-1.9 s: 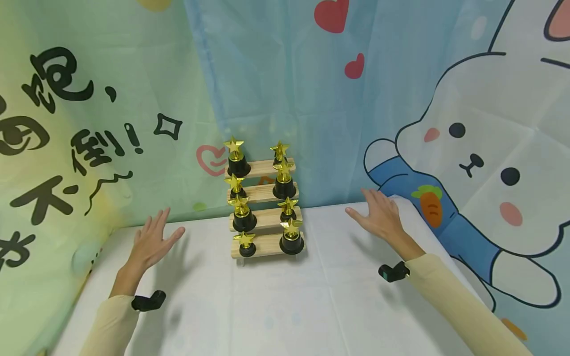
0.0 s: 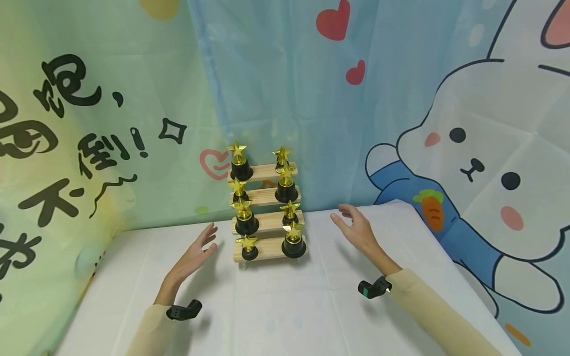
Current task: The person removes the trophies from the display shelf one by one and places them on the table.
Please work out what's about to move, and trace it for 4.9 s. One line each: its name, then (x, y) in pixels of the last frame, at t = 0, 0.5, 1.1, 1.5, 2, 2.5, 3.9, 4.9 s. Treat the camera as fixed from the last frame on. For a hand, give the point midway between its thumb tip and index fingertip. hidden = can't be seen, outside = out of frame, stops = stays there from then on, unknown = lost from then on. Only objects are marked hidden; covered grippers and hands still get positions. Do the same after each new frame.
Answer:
large gold star trophy: (294, 241) (294, 241) (294, 241) (294, 241) (294, 241) (293, 241) (255, 275) (248, 285)
left hand: (232, 229) (242, 239) (251, 246) stops
right hand: (345, 209) (335, 211) (316, 217) (308, 220) (306, 223) (304, 225) (265, 254) (256, 266)

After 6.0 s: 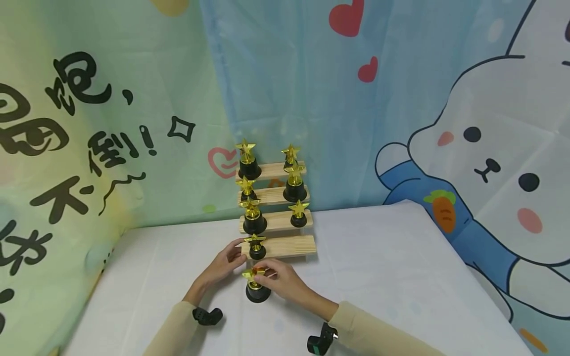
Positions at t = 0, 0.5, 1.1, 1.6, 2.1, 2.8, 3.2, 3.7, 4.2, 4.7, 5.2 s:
small gold star trophy: (256, 247) (256, 247) (256, 247) (256, 247) (256, 249) (258, 249) (267, 249) (280, 262) (285, 280) (288, 285) (288, 286)
right hand: (266, 269) (274, 257) (283, 236) (274, 233) (269, 236) (270, 236) (279, 236) (292, 249) (298, 265) (301, 271) (300, 273)

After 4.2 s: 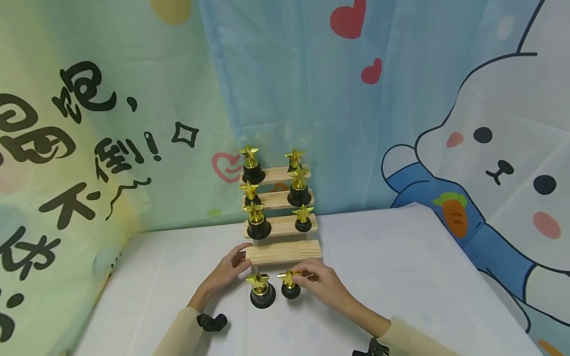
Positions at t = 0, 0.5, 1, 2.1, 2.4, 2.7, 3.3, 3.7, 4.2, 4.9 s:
right hand: (302, 271) (305, 277) (305, 279) (306, 282) (306, 281) (306, 281) (306, 280) (311, 275) (325, 253) (333, 213)

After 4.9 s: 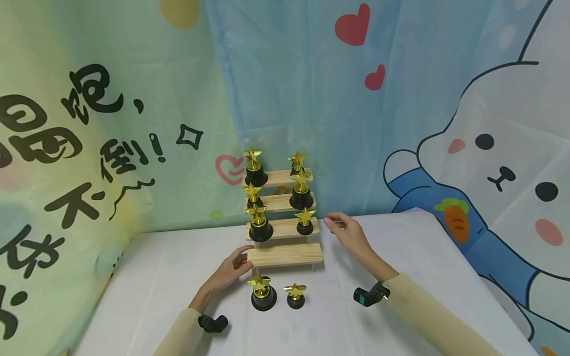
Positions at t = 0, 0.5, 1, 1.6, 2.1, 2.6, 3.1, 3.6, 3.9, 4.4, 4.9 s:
small gold star trophy: (305, 222) (305, 222) (305, 223) (305, 223) (305, 228) (312, 240) (320, 260) (323, 275) (326, 283) (328, 291) (328, 295)
right hand: (334, 216) (323, 207) (320, 210) (321, 210) (322, 215) (329, 226) (335, 244) (340, 258) (342, 265) (343, 275) (343, 280)

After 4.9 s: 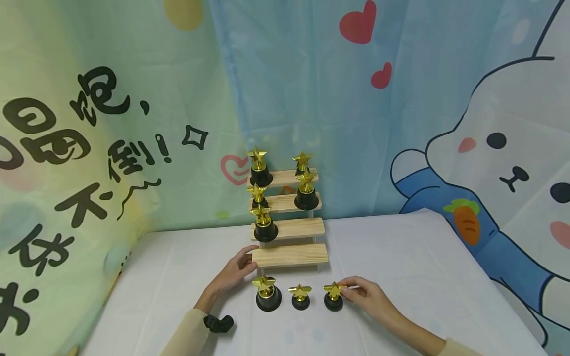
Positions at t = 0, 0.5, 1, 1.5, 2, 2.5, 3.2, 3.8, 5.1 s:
right hand: (349, 282) (349, 285) (349, 285) (354, 267) (343, 240) (313, 222) (282, 204) (276, 206) (282, 215)

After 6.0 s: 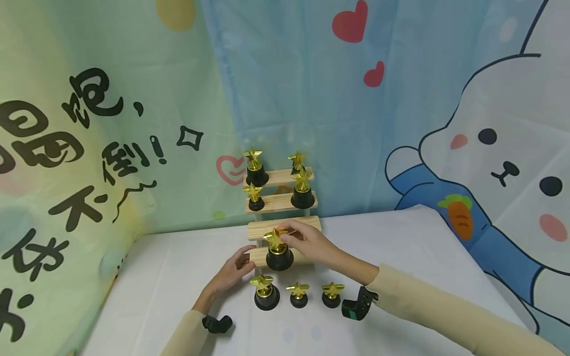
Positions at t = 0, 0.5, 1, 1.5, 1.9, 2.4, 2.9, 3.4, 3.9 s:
large gold star trophy: (278, 252) (296, 259) (330, 268) (357, 270) (363, 272) (361, 282) (362, 287) stops
right hand: (290, 231) (310, 238) (344, 244) (372, 247) (377, 249) (375, 260) (375, 267) (375, 272) (376, 273)

